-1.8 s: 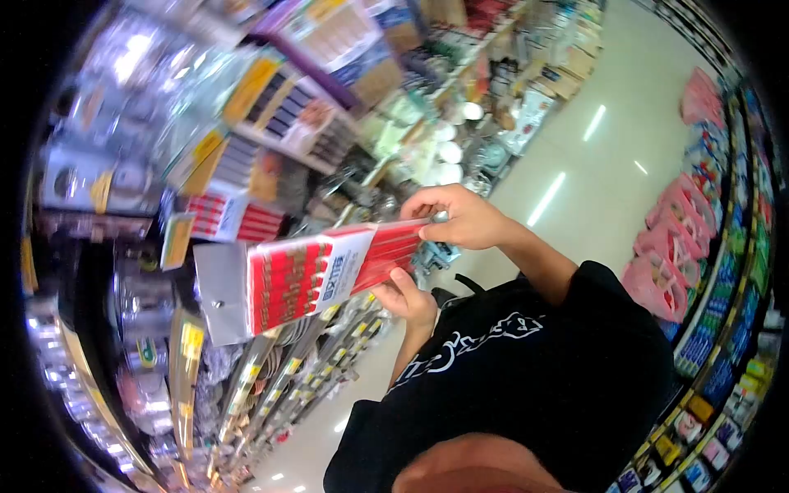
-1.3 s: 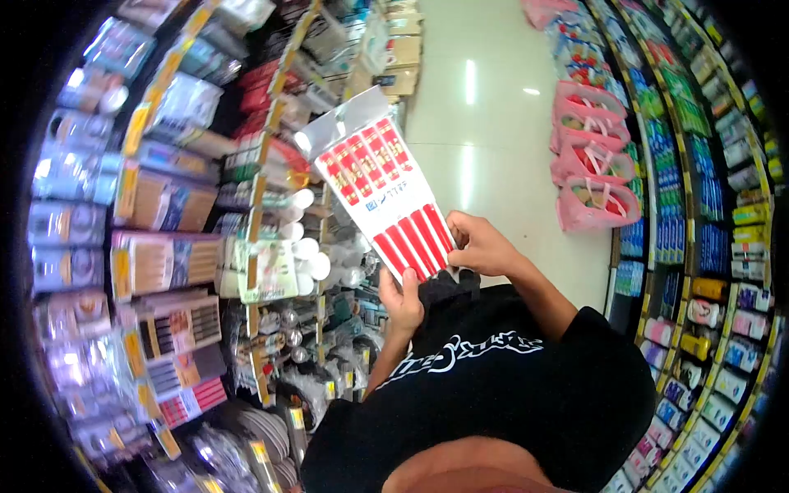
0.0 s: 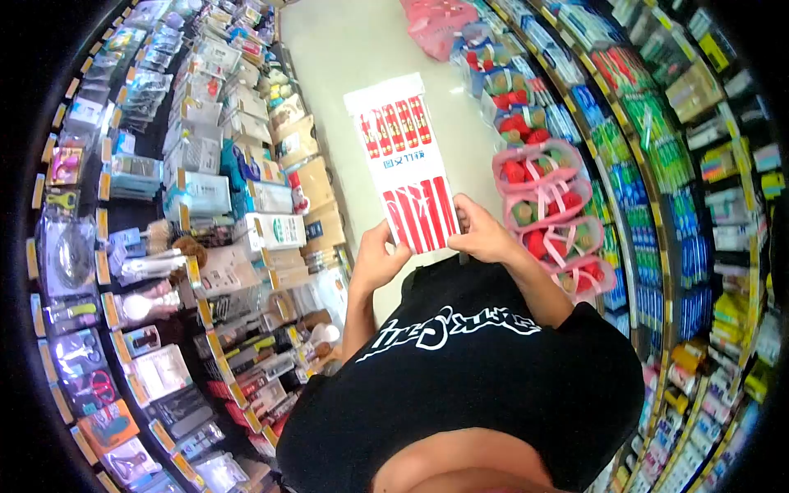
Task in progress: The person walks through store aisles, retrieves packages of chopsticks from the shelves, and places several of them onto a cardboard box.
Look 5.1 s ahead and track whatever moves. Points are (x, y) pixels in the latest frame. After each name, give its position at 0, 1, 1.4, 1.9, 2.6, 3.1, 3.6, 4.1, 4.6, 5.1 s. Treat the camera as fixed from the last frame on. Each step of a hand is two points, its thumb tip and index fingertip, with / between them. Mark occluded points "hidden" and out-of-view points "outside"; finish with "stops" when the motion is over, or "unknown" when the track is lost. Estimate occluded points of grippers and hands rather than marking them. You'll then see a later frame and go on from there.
pack of red bamboo chopsticks: (403, 164) (330, 2) outside outside outside outside outside outside outside outside
left hand: (408, 242)/(410, 228) (327, 26)/(332, 27) (294, 7)/(300, 8) outside outside outside outside outside outside outside
right hand: (447, 239)/(443, 217) (348, 17)/(345, 15) outside outside outside outside outside outside outside outside

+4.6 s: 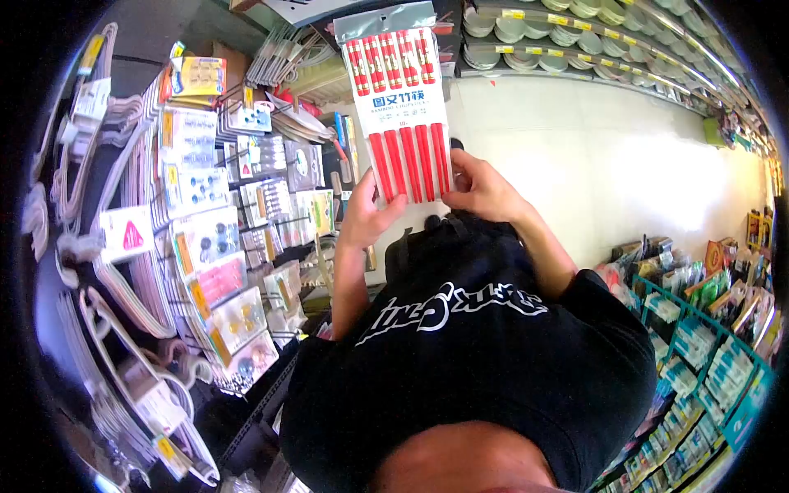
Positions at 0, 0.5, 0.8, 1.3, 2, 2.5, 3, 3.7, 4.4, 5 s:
pack of red bamboo chopsticks: (398, 106) outside outside outside outside outside outside hidden hidden hidden
left hand: (404, 196)/(400, 167) (386, 13)/(379, 6) outside outside outside outside (580, 124)/(601, 115) (591, 372)/(599, 372) (550, 449)/(555, 446) (544, 488)/(550, 486)
right hand: (448, 199)/(437, 170) (418, 7)/outside outside outside outside outside (539, 148)/(564, 152) (568, 364)/(566, 371) (470, 459)/(458, 460) outside

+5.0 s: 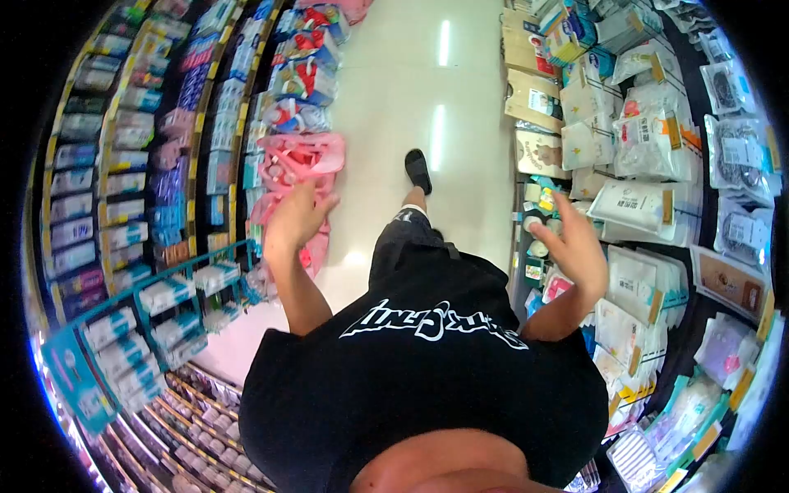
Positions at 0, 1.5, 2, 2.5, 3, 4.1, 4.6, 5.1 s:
left hand: (333, 199)/(314, 179) outside outside unknown
right hand: (538, 225)/(559, 193) outside outside outside unknown

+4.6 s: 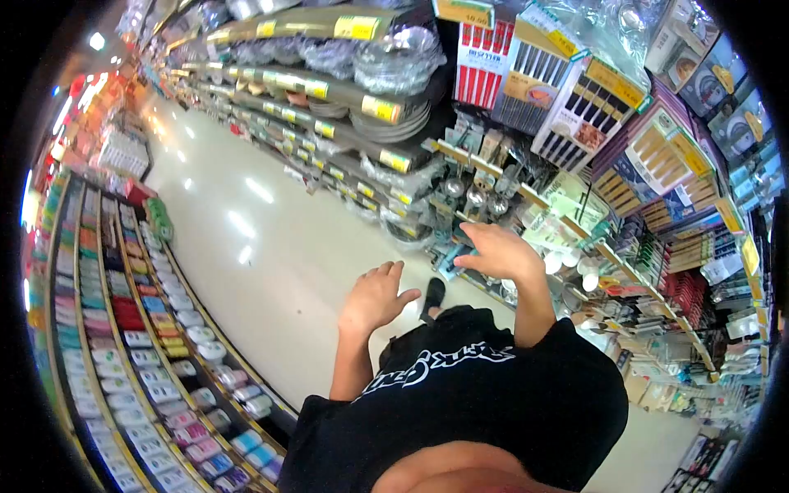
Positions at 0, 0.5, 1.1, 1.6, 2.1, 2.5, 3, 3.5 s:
pack of red bamboo chopsticks: (483, 60) (483, 60) (483, 75) (477, 70) (496, 143) (562, 412) outside outside
left hand: (417, 292)/(399, 262) (467, 133)/(447, 106) (461, 109)/(461, 104) (449, 125)/(459, 121) (479, 236)/(490, 218) (484, 418)/(497, 417) (508, 489)/outside outside
right hand: (461, 261)/(467, 226) (467, 170)/(486, 137) (466, 117)/(495, 101) (458, 132)/(487, 124) (491, 238)/(525, 224) (485, 444)/(506, 448) outside outside

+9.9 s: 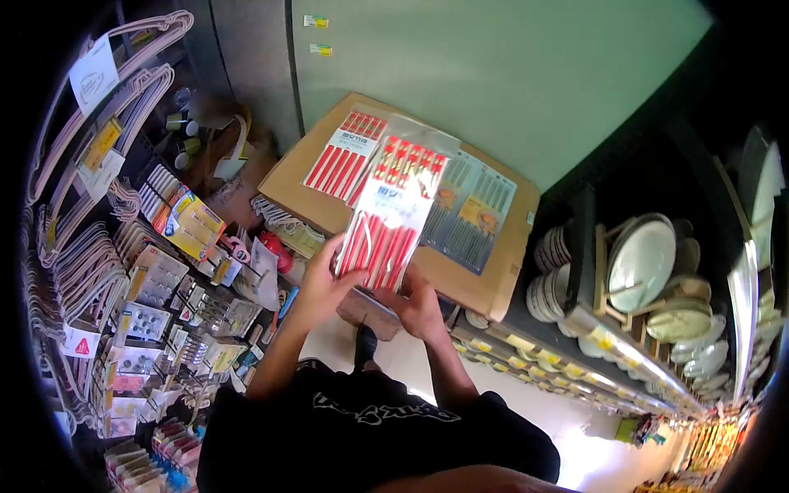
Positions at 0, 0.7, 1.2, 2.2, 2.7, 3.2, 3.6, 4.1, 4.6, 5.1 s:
pack of red bamboo chopsticks: (396, 206) (404, 155) (362, 212) hidden hidden hidden hidden hidden hidden hidden
left hand: (361, 271)/(346, 238) (364, 196)/(349, 185) (302, 414)/(287, 400) outside unknown
right hand: (378, 293)/(383, 266) (386, 215)/(405, 201) (284, 406)/(270, 372) outside unknown

